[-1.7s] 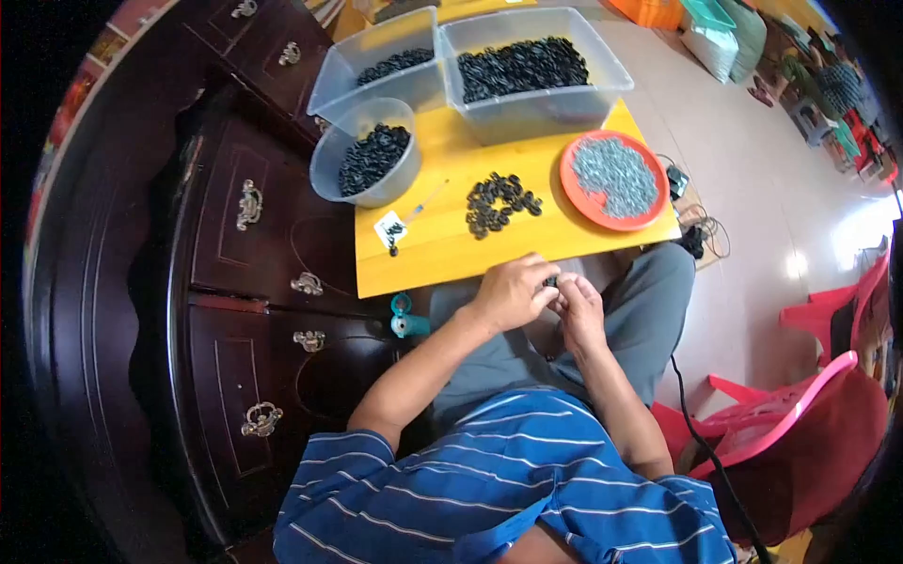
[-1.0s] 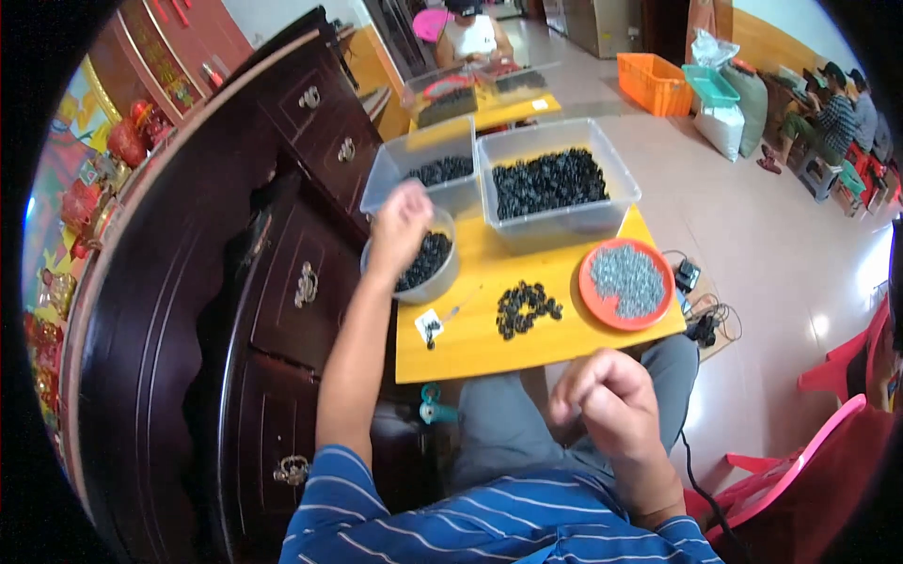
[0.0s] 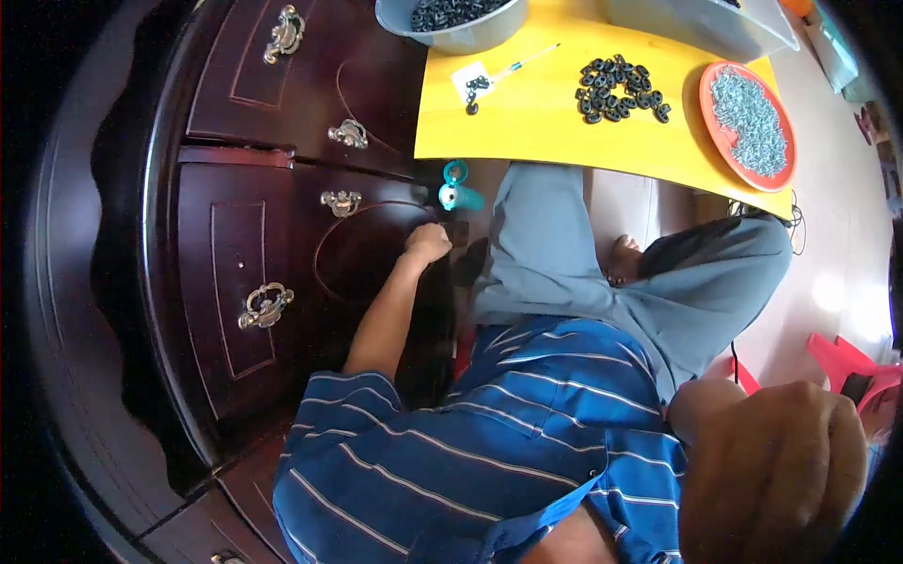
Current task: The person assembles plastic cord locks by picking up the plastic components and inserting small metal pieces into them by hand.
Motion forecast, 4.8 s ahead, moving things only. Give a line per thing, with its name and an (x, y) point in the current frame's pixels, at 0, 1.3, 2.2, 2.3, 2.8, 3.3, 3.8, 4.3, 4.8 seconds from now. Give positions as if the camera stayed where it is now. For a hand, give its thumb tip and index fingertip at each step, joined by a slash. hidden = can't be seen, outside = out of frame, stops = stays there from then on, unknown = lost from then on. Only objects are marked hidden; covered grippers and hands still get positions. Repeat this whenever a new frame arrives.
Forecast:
smartphone: hidden hidden (457, 250) (455, 252) (451, 254) (431, 233) (435, 236) hidden hidden
left hand: (442, 241)/(438, 242) (461, 249)/(465, 238) (461, 239)/(464, 249) (457, 240)/(465, 252) (458, 243)/(461, 257) (465, 247)/(461, 231) (458, 242)/(460, 228) (462, 245)/(478, 235) (463, 246)/(469, 231)

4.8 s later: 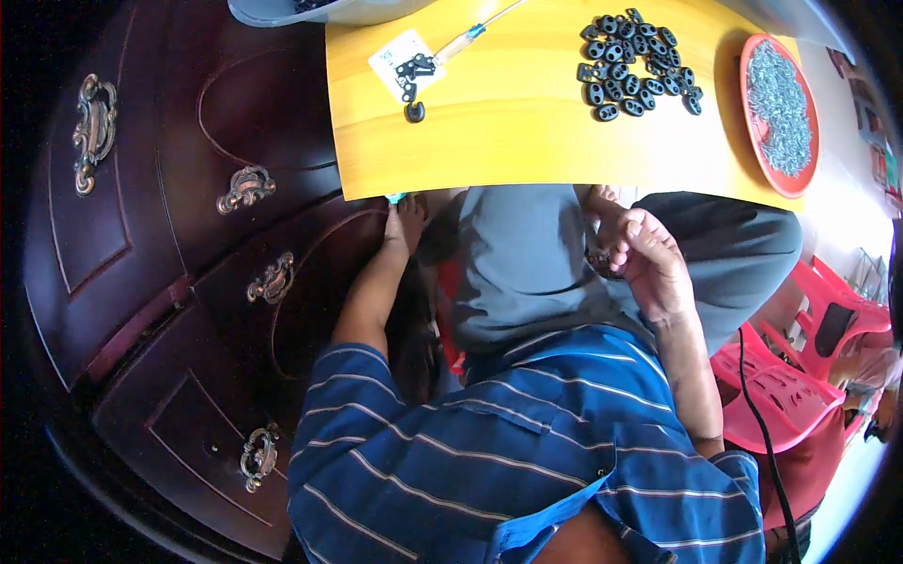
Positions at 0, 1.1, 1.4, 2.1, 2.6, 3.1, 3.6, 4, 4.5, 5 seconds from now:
left hand: (416, 225)/(418, 205) (453, 207)/(449, 193) (451, 200)/(448, 186) (451, 200)/(450, 186) (530, 171)/(535, 136) (553, 113)/(554, 77) (556, 185)/(560, 171) (641, 255)/(639, 250) (689, 229)/(692, 217) (738, 111)/(734, 103)
right hand: (635, 224)/(625, 226) (481, 458)/(425, 458) (480, 446)/(425, 463) (494, 331)/(455, 322) (580, 234)/(572, 221) (592, 250)/(587, 241) (599, 254)/(591, 242) (656, 251)/(645, 239) (671, 246)/(662, 231) (644, 234)/(638, 228)

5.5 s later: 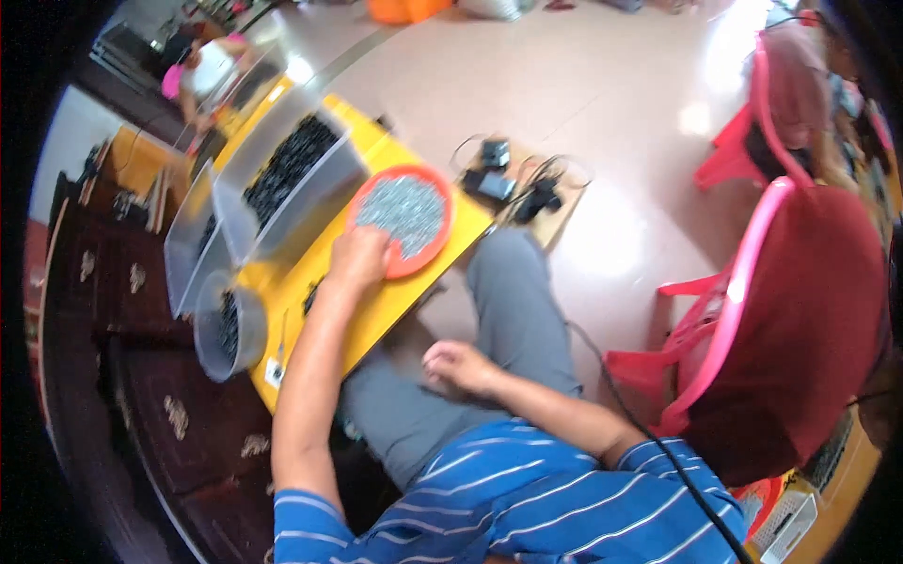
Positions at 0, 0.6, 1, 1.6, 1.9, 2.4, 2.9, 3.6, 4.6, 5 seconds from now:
left hand: (390, 248)/(381, 250) (381, 248)/(377, 251) (385, 327)/(387, 315) (402, 365)/(403, 362) (401, 370)/(403, 369) (401, 365)/(402, 362) (395, 363)/(393, 360) (404, 367)/(407, 363) (420, 387)/(420, 387) (409, 380)/(411, 383)
right hand: (430, 365)/(426, 363) (435, 354)/(432, 354) (431, 352)/(427, 352) (424, 367)/(421, 369) (417, 369)/(413, 371) (413, 362)/(411, 363) (411, 356)/(414, 354) (412, 370)/(411, 363) (395, 256)/(397, 251) (401, 253)/(403, 247)

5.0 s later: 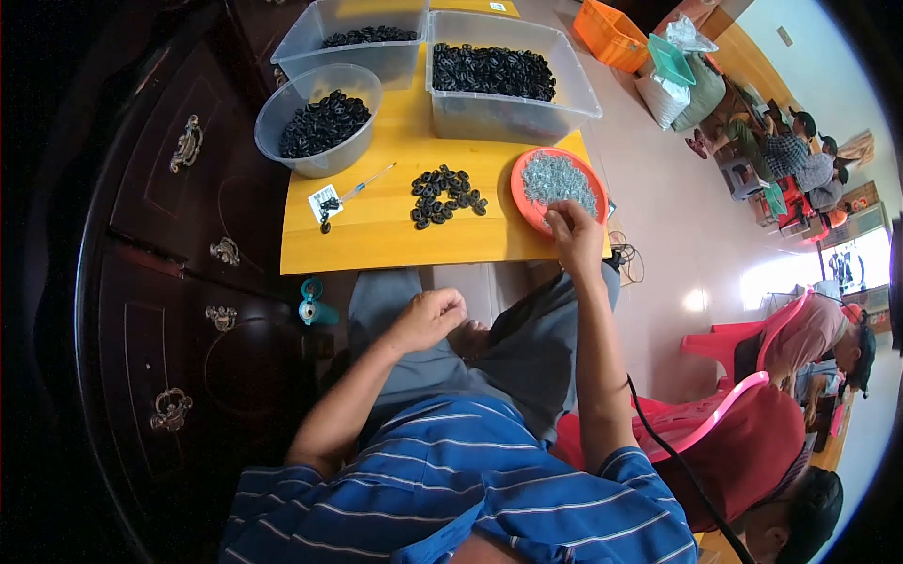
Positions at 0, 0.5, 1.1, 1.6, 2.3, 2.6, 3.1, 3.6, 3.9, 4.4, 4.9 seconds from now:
black plastic cord lock plunger: hidden (496, 280) (497, 288) (475, 291) (475, 292) (474, 288) (481, 283) hidden hidden hidden (485, 294)
left hand: (464, 312)/(460, 316) (475, 272)/(473, 276) (479, 282)/(478, 287) (472, 282)/(470, 288) (466, 277)/(463, 282) (466, 278)/(463, 281) (472, 279)/(468, 283) (470, 279)/(467, 282) (471, 279)/(466, 283) (477, 288)/(475, 293) (478, 287)/(476, 290)
right hand: (550, 216)/(552, 214) (506, 280)/(504, 270) (500, 291)/(495, 282) (484, 290)/(478, 287) (482, 293)/(478, 288) (484, 292)/(476, 286) (488, 286)/(480, 279) (481, 288)/(486, 281) (481, 288)/(487, 282) (487, 296)/(488, 291) (492, 295)/(488, 289)

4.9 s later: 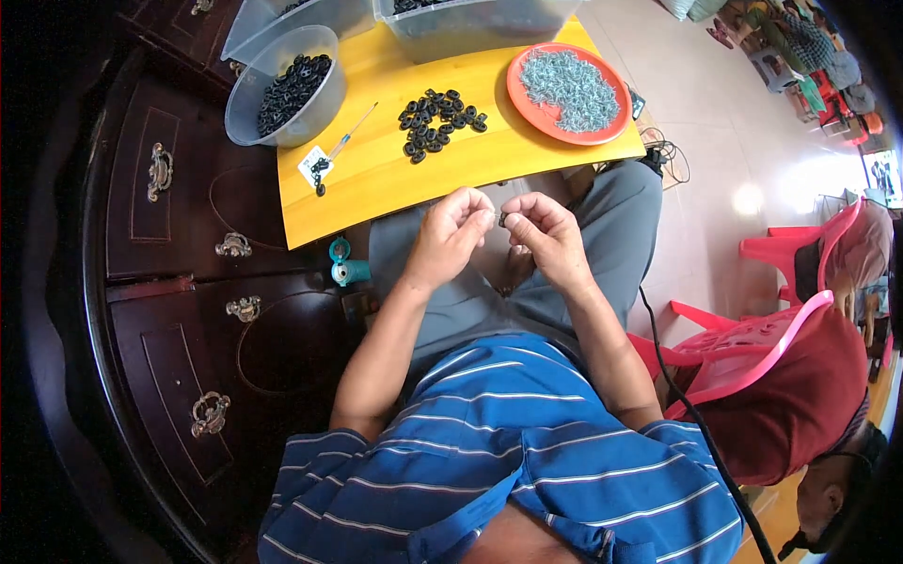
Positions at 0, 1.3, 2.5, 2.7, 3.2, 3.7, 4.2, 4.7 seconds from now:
black plastic cord lock plunger: (504, 220) (496, 217) (500, 206) (509, 202) (517, 200) (481, 185) stops
small metal spring: hidden (492, 215) (492, 203) (501, 200) (485, 192) (472, 185) stops
black plastic cord lock housing: hidden hidden (428, 178) (434, 171) (462, 171) (455, 176) (446, 170) (446, 167)
left hand: (492, 213)/(491, 217) (485, 216)/(486, 214) (425, 178)/(429, 175) (430, 174)/(437, 160) (466, 183)/(466, 164) (460, 189)/(460, 168) (447, 180)/(451, 168) (444, 172)/(449, 164)
right hand: (511, 219)/(506, 213) (504, 216)/(501, 211) (506, 203)/(505, 200) (514, 199)/(513, 195) (524, 198)/(521, 192) (487, 181)/(485, 179) (499, 186)/(497, 181) unknown

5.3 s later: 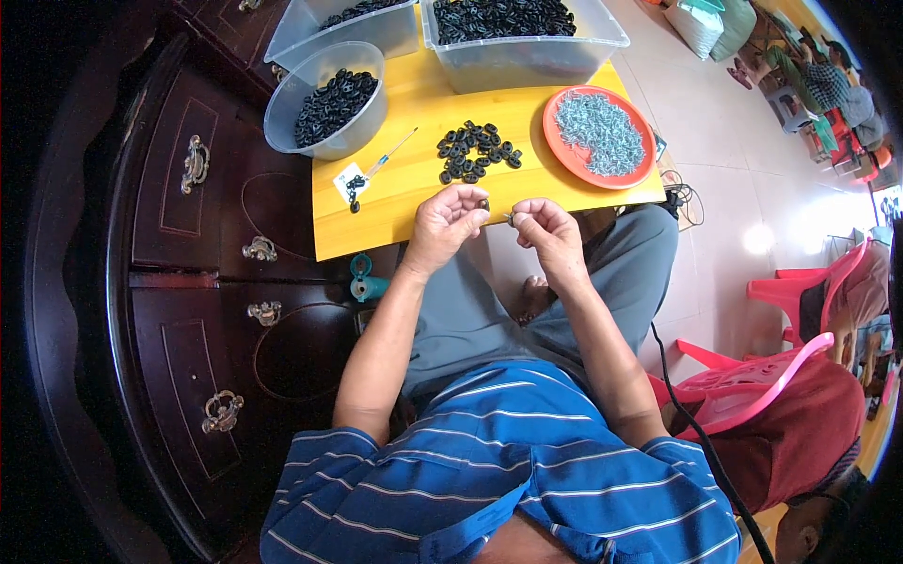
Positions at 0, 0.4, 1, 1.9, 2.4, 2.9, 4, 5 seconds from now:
black plastic cord lock housing: (483, 204) (487, 208) (490, 211) (497, 220) (499, 222) (501, 223) (494, 221) (488, 221)
left hand: (484, 213)/(485, 198) (486, 218)/(491, 199) (489, 222)/(495, 204) (495, 233)/(504, 211) (503, 237)/(502, 213) (506, 237)/(506, 216) (491, 228)/(496, 211) (488, 228)/(493, 213)
right hand: (518, 216)/(516, 213) (512, 213)/(511, 210) (506, 213)/(505, 209) (502, 220)/(498, 223) (513, 219)/(504, 221) (515, 219)/(507, 220) (506, 219)/(503, 225) (501, 223)/(494, 228)

